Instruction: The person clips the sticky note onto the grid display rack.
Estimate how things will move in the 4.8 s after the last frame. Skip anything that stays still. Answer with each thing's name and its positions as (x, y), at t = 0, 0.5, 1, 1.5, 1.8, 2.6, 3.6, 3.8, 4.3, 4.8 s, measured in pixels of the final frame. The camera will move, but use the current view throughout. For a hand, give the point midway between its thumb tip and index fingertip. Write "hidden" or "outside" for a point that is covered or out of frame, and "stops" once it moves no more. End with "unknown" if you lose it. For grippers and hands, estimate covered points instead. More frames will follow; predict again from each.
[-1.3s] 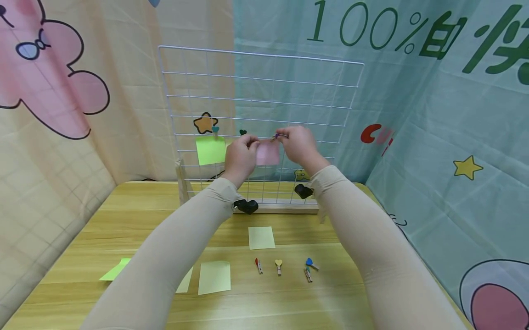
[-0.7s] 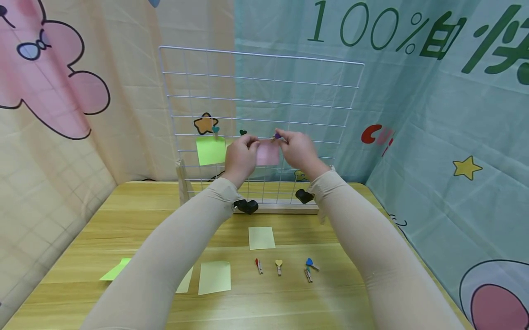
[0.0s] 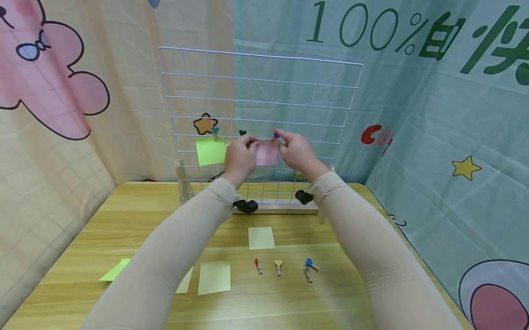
left hand: (257, 141) (257, 141) (257, 141) (257, 141) (257, 141) (256, 141) (252, 144) (251, 144) (249, 146) (244, 151)

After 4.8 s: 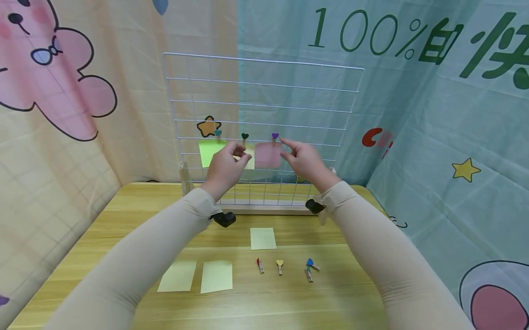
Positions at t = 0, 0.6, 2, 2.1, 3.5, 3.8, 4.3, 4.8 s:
left hand: (247, 153) (241, 163) (227, 187) (227, 189) (240, 207) (244, 212) (249, 218) (252, 221)
right hand: (277, 146) (280, 153) (285, 180) (285, 183) (289, 207) (291, 211) (295, 218) (297, 223)

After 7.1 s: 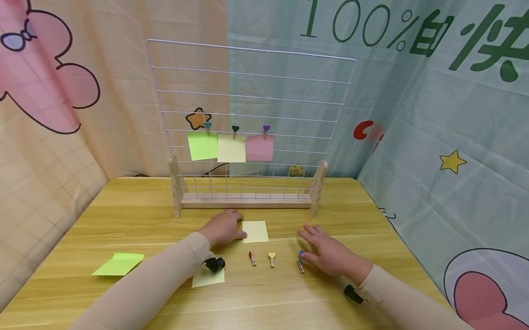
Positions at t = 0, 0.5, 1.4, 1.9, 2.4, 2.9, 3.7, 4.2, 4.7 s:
pale yellow sticky note: (255, 232) (255, 232) (255, 232) (255, 231) (254, 231) (257, 229) (260, 228) (266, 213) (274, 194)
left hand: (242, 228) (243, 230) (247, 229) (246, 226) (246, 224) (248, 222) (252, 219) (259, 207) (267, 186)

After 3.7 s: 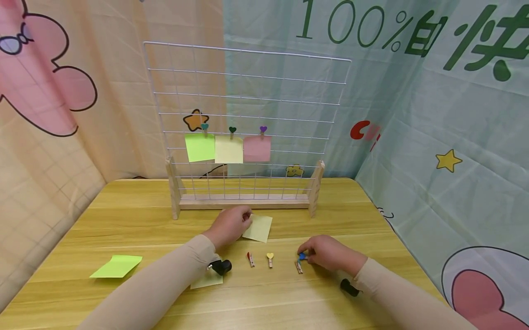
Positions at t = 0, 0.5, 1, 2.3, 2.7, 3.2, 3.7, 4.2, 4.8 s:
pale yellow sticky note: (258, 228) (264, 214) (272, 195) (286, 157) (285, 152) stops
blue heart clothespin: (303, 257) (303, 257) (304, 258) (309, 248) (307, 242) (308, 232) (307, 228) (306, 222) (306, 198)
left hand: (250, 220) (257, 208) (265, 187) (277, 150) (276, 147) (275, 143) stops
right hand: (301, 260) (302, 262) (302, 263) (306, 254) (304, 246) (303, 236) (302, 233) (304, 224) (306, 199)

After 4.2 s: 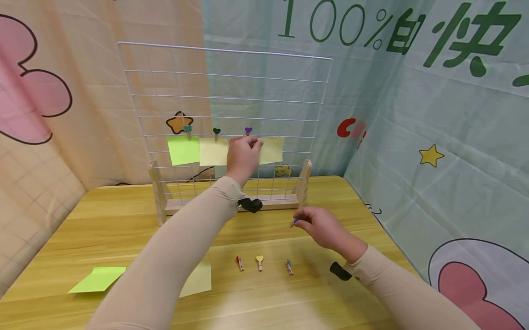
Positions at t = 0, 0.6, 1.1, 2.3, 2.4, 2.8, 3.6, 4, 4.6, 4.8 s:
blue heart clothespin: (294, 223) (293, 199) (287, 174) (276, 135) stops
right hand: (293, 224) (293, 199) (288, 174) (274, 132) stops

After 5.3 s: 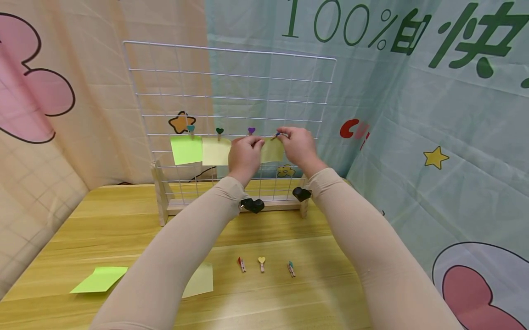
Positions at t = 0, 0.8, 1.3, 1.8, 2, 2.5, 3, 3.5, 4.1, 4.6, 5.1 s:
left hand: (262, 140) (263, 140) (263, 140) (263, 141) (263, 141) (262, 142) (262, 143) (259, 148) (240, 169) (212, 188) (176, 217)

